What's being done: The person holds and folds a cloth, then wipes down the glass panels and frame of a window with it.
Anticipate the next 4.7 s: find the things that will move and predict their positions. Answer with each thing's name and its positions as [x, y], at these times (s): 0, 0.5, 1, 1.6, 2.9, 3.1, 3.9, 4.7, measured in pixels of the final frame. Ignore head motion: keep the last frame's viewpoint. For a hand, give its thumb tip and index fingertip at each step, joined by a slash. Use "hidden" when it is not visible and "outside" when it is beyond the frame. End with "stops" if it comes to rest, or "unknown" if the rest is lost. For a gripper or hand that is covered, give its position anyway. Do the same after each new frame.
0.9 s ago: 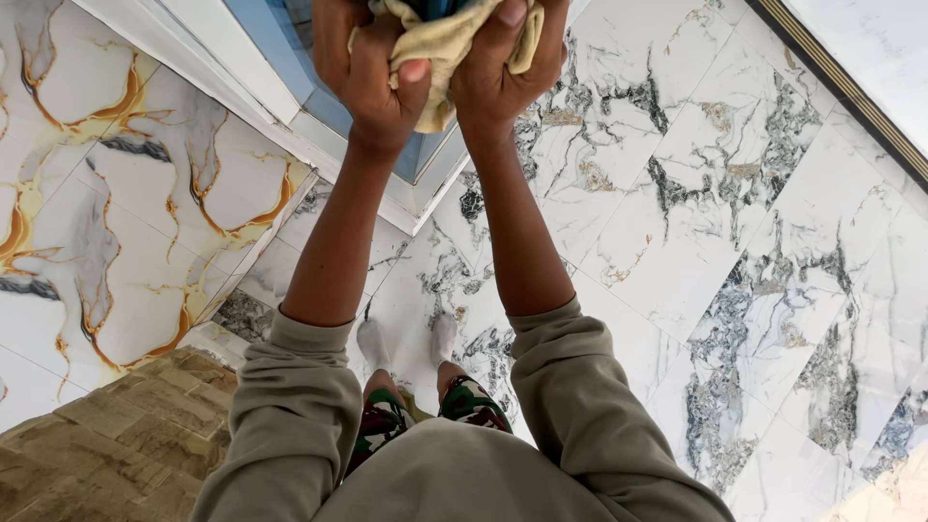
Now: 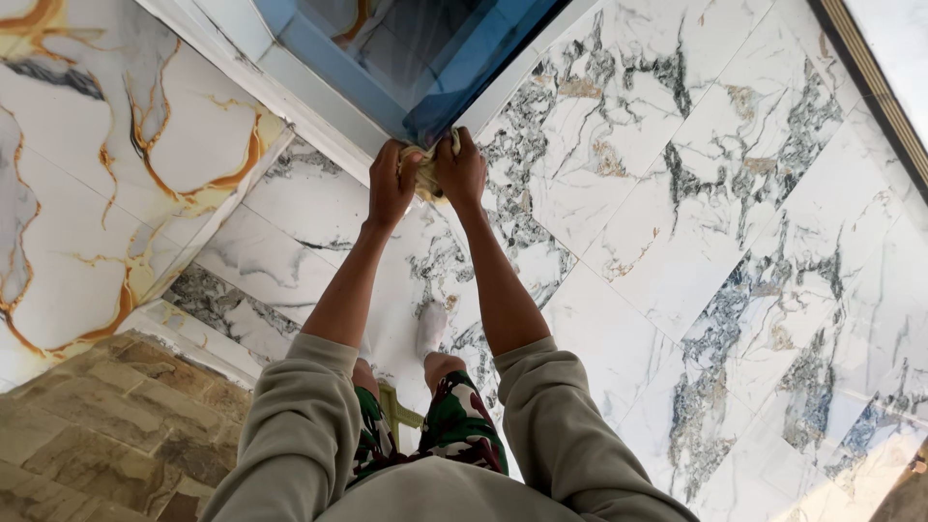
yellow cleaning cloth: [428, 171] [471, 120] outside [465, 62] [529, 3] outside [437, 86] outside
left hand: [418, 159]/[411, 162] [451, 82]/[445, 91] outside [451, 98]/[431, 49] unknown
right hand: [447, 136]/[448, 148] [512, 75]/[500, 93] outside [535, 35]/[525, 50] unknown

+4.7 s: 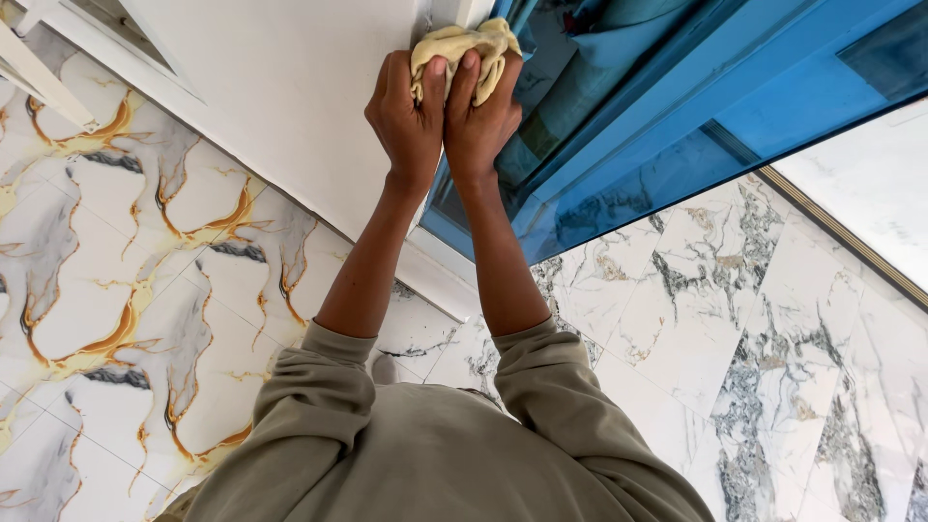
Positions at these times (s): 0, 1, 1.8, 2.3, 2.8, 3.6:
yellow cleaning cloth: [461, 55] [475, 95] [447, 176] [483, 158] [538, 129] [409, 198]
left hand: [437, 57]/[426, 72] [464, 83]/[453, 77] [431, 165]/[423, 145] unknown
right hand: [467, 58]/[485, 54] [504, 87]/[520, 70] [459, 163]/[466, 162] unknown

